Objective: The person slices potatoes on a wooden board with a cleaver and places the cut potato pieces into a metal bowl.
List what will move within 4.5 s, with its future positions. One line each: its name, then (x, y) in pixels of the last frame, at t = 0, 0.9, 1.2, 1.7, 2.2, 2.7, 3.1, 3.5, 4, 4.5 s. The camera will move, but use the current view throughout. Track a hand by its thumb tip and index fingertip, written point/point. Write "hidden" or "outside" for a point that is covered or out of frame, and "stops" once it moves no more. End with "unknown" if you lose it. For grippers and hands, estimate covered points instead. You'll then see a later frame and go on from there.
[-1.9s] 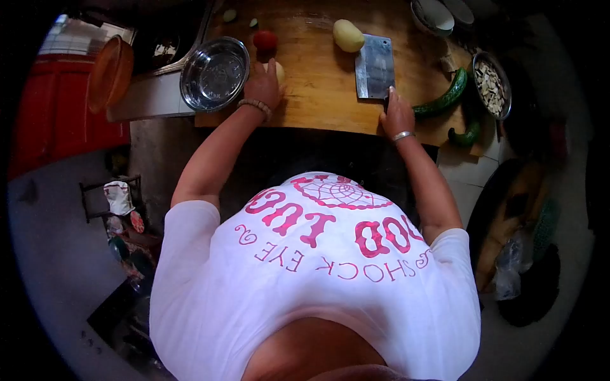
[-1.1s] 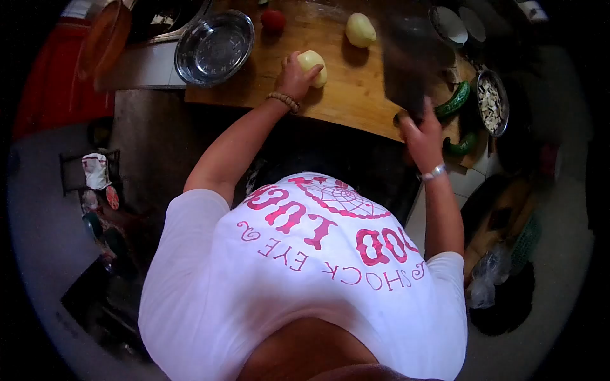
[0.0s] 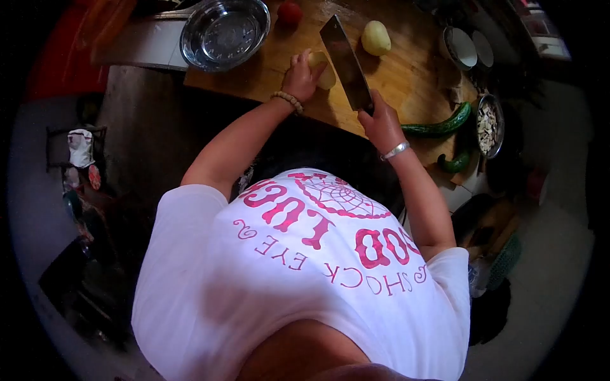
steel cleaver: (347, 65) (320, 60) (331, 56) (355, 60) (372, 83) (371, 76) (364, 72) (375, 82) (352, 93) (332, 92)
whole peeled potato: (376, 38) (376, 38) (376, 38) (376, 38) (376, 38) (376, 38) (389, 34) (392, 33) (392, 33) hidden
potato quarter: hidden hidden hidden hidden (350, 68) (353, 69) (356, 52) (345, 51) stops
left hand: (325, 67)/(309, 51) (319, 65)/(305, 57) (323, 64)/(306, 52) (332, 59)/(310, 51) (348, 72)/(352, 54) (349, 74)/(351, 57) (357, 56)/(354, 40) (316, 35)/(315, 23) (322, 70)/(319, 60) (320, 72)/(317, 65)
right hand: (361, 111)/(367, 95) (335, 100)/(339, 83) (356, 91)/(353, 74) (372, 100)/(376, 90) (385, 99)/(382, 86) (385, 90)/(377, 76) (388, 92)/(379, 79) (392, 124)/(396, 108) (348, 138)/(352, 130) (325, 132)/(329, 127)

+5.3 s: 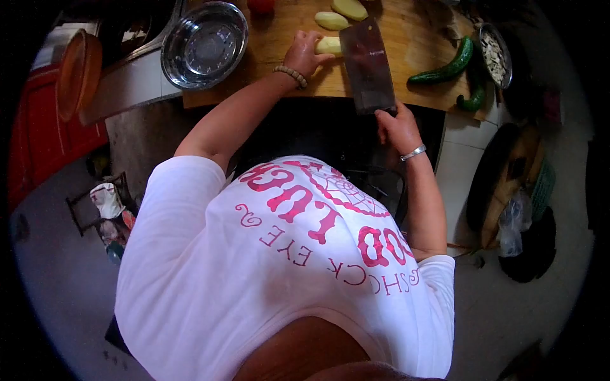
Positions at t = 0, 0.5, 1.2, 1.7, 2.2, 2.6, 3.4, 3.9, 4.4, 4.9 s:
steel cleaver: (368, 68) (367, 66) (390, 68) (378, 69) (371, 65) (396, 68) (386, 84) (421, 77) (374, 45) (384, 40)
peeled potato: (331, 46) (329, 45) (335, 45) (339, 44) (338, 44) (342, 44) (326, 51) (345, 52) (326, 53) (325, 54)
left hand: (331, 56)/(320, 37) (333, 52)/(318, 38) (335, 51)/(320, 35) (342, 53)/(331, 33) (343, 53)/(332, 34) (353, 53)/(346, 30) (360, 46)/(362, 43) (352, 58)/(350, 40) (329, 61)/(333, 45) (327, 28)/(321, 6)
right hand: (378, 111)/(378, 109) (379, 111)/(380, 107) (396, 113)/(397, 113) (388, 113)/(387, 107) (382, 103)/(384, 104) (405, 112)/(405, 109) (419, 127)/(421, 113) (433, 123)/(438, 110) (409, 82)/(407, 66) (412, 81)/(411, 73)

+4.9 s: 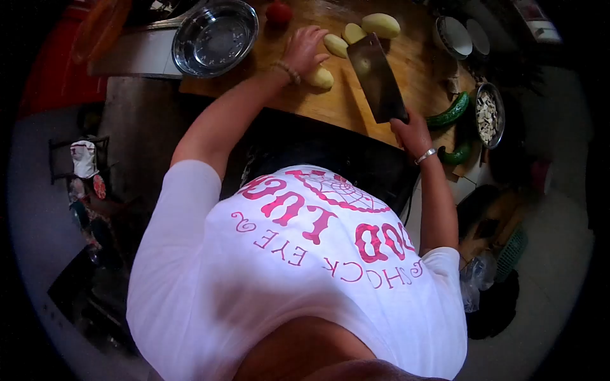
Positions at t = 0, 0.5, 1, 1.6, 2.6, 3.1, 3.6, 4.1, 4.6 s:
steel cleaver: (376, 78) (381, 77) (366, 81) (358, 74) (375, 80) (370, 74) (372, 68) (361, 66) (360, 66)
potato quarter: (336, 46) (338, 55) (334, 53) (332, 54) (345, 59) (347, 60) (346, 61) (343, 64) (340, 63)
left hand: (327, 55)/(328, 33) (334, 59)/(330, 44) (335, 58)/(326, 45) (337, 56)/(327, 45) (337, 65)/(343, 58) (340, 65)/(344, 59) (336, 64)/(344, 58) (328, 68)/(334, 63) (335, 63)/(341, 59)
right hand: (393, 123)/(394, 115) (391, 115)/(393, 111) (368, 120)/(370, 121) (360, 110)/(360, 108) (389, 119)/(396, 110) (387, 114)/(393, 105) (383, 105)/(388, 95) (378, 107)/(382, 97) (373, 103)/(377, 92)

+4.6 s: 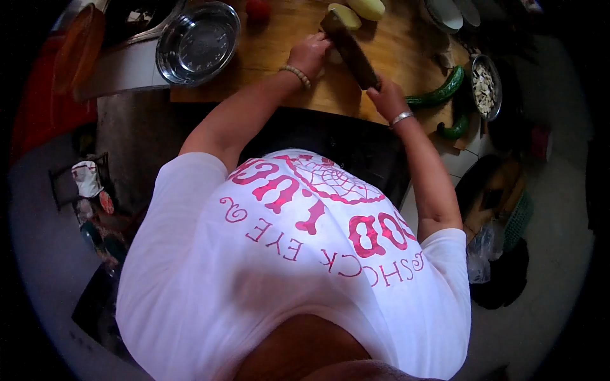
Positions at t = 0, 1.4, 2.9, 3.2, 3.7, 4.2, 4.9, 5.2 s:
steel cleaver: (350, 50) (346, 50) (384, 96) (377, 86) (375, 82) (378, 71) (267, 62) (273, 58)
bunch of potato slices: hidden hidden (381, 86) (377, 77) (372, 72) (369, 61) (251, 58) (210, 56)
left hand: (324, 50)/(330, 45) (322, 51)/(325, 44) (324, 48)/(334, 19) (331, 49)/(342, 35) (344, 58)/(351, 47) (340, 51)/(349, 33) (229, 34)/(219, 21) (276, 51)/(276, 38)
right hand: (368, 88)/(370, 75) (360, 85)/(364, 75) (400, 138)/(405, 120) (392, 127)/(396, 107) (388, 124)/(392, 104) (395, 123)/(397, 101) (318, 78)/(302, 61) (315, 76)/(298, 62)

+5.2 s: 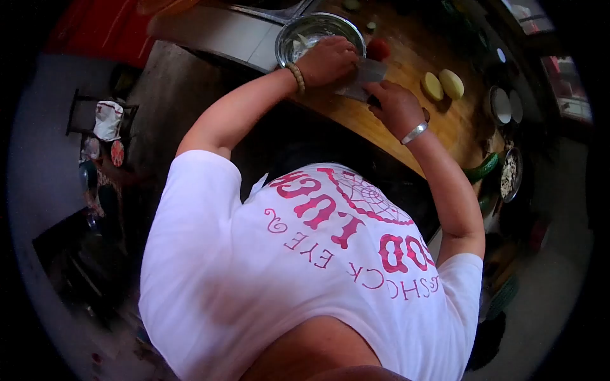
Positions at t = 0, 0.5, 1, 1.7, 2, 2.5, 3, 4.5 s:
steel cleaver: (351, 76) (438, 103) (431, 137) (414, 113) (419, 108) (415, 108) (412, 108) (406, 103)
peeled potato: (414, 94) (414, 94) (423, 110) (417, 114) (416, 112) (413, 114) (411, 113) (404, 113)
bunch of potato slices: (307, 45) (354, 57) stops
left hand: (353, 73)/(357, 62) (357, 46)/(361, 40) (393, 123)/(406, 114) (398, 124)/(406, 118) (394, 120)/(401, 115) (396, 124)/(403, 118) (395, 120)/(402, 115) (394, 115)/(399, 109)
right hand: (378, 105)/(369, 88) (441, 155)/(447, 144) (437, 177)/(442, 170) (429, 151)/(432, 140) (434, 145)/(437, 133) (432, 146)/(434, 134) (430, 144)/(431, 132) (422, 138)/(425, 128)

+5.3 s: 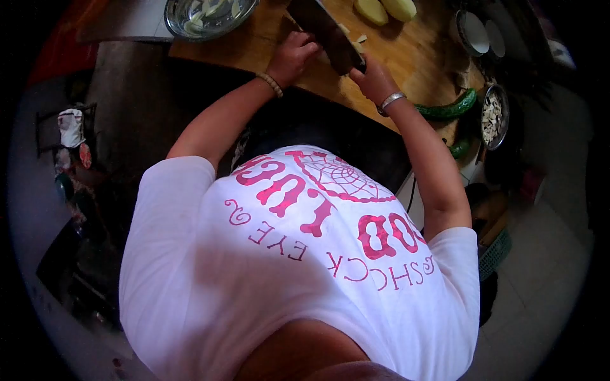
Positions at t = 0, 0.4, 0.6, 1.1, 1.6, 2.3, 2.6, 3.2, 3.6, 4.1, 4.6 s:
steel cleaver: (326, 34) (339, 32) (341, 34) (343, 35) (340, 36) (350, 25) (379, 16) outside outside (178, 2) (164, 12)
bunch of potato slices: (344, 31) (344, 31) (344, 31) (344, 31) (344, 31) (344, 31) (344, 31) outside outside outside outside
left hand: (314, 53)/(319, 48) (301, 42)/(306, 31) (299, 36)/(305, 27) (307, 23)/(311, 21) (309, 26)/(309, 24) (305, 27)/(309, 24) (312, 24)/(312, 23) outside (205, 16)/outside (204, 3)/outside outside
right hand: (349, 71)/(356, 55) (361, 70)/(368, 56) (363, 72)/(369, 61) (361, 79)/(371, 68) (358, 75)/(366, 65) (368, 67)/(375, 55) (392, 66)/(405, 47) (295, 23)/outside (225, 12)/outside (214, 19)/outside (204, 34)/(199, 6)

